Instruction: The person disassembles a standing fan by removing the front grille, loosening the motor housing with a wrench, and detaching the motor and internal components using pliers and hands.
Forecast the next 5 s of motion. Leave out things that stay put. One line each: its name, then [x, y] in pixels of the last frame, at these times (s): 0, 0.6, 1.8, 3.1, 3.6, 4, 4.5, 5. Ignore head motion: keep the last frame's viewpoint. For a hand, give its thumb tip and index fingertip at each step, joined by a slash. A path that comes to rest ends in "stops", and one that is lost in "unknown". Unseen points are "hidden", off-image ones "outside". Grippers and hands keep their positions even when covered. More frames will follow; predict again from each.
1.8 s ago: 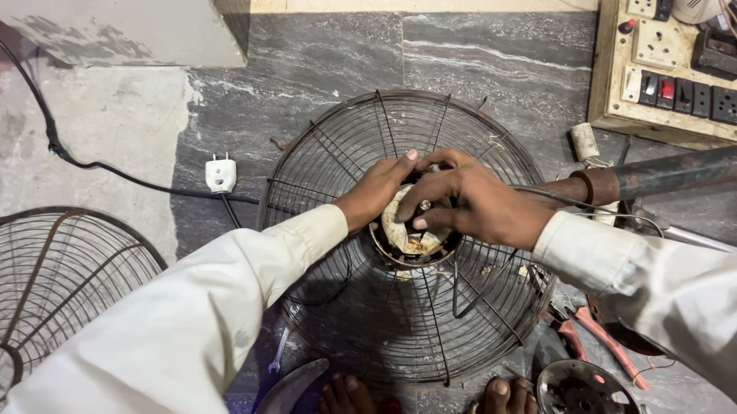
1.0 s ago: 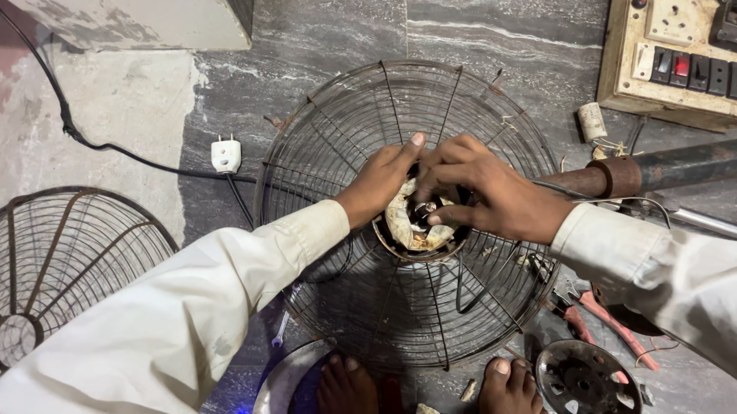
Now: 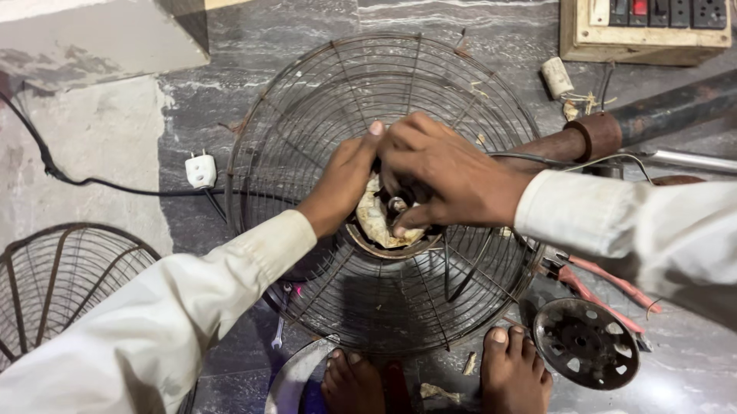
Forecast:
crumpled yellowish masking tape strip: [378, 221] [378, 221] [378, 221] [378, 221] [378, 221] [386, 196] [397, 185] [392, 187]
left hand: [376, 125]/[403, 157] [380, 130]/[407, 156] [385, 143]/[406, 164] [381, 142]/[399, 161] [357, 157]/[365, 142] [373, 242]/[400, 215] [395, 250]/[400, 225] [394, 246]/[403, 235]
right hand: [406, 233]/[393, 178] [432, 221]/[421, 163] [417, 236]/[396, 222] [469, 162]/[430, 121] [463, 224]/[417, 209] [432, 230]/[405, 205] [472, 216]/[457, 204] [469, 238]/[437, 211]

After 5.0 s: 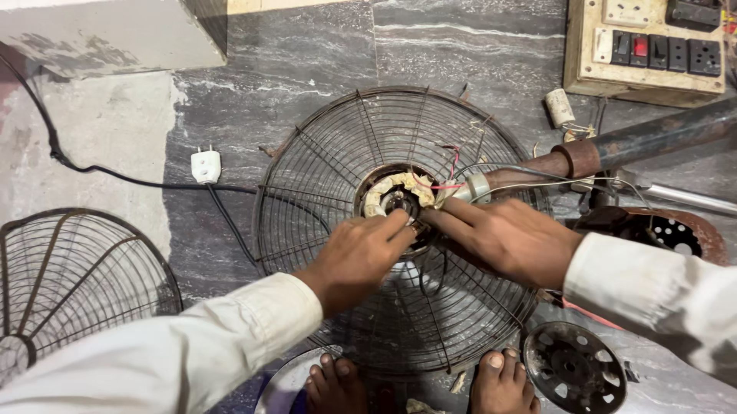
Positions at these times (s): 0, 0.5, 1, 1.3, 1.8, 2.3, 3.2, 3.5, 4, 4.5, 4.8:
crumpled yellowish masking tape strip: [397, 190] [394, 187] [402, 190] [399, 193] [380, 192] [388, 177] [455, 80] [572, 156] [626, 177] [682, 198] [682, 198]
left hand: [396, 247]/[405, 237] [393, 249]/[401, 240] [391, 247]/[405, 235] [392, 250]/[407, 237] [355, 265]/[344, 248] [332, 150]/[325, 135] [441, 70]/[424, 14] [413, 122]/[406, 100] [377, 192]/[377, 180] [375, 192]/[370, 186] [378, 232]/[372, 216]
right hand: [470, 245]/[439, 216] [444, 230]/[438, 211] [454, 267]/[419, 227] [473, 256]/[421, 233] [439, 281]/[401, 236] [447, 278]/[419, 238] [485, 89]/[474, 92] [577, 116]/[557, 123] [612, 237]/[604, 222] [451, 224]/[445, 206] [472, 224]/[427, 193]

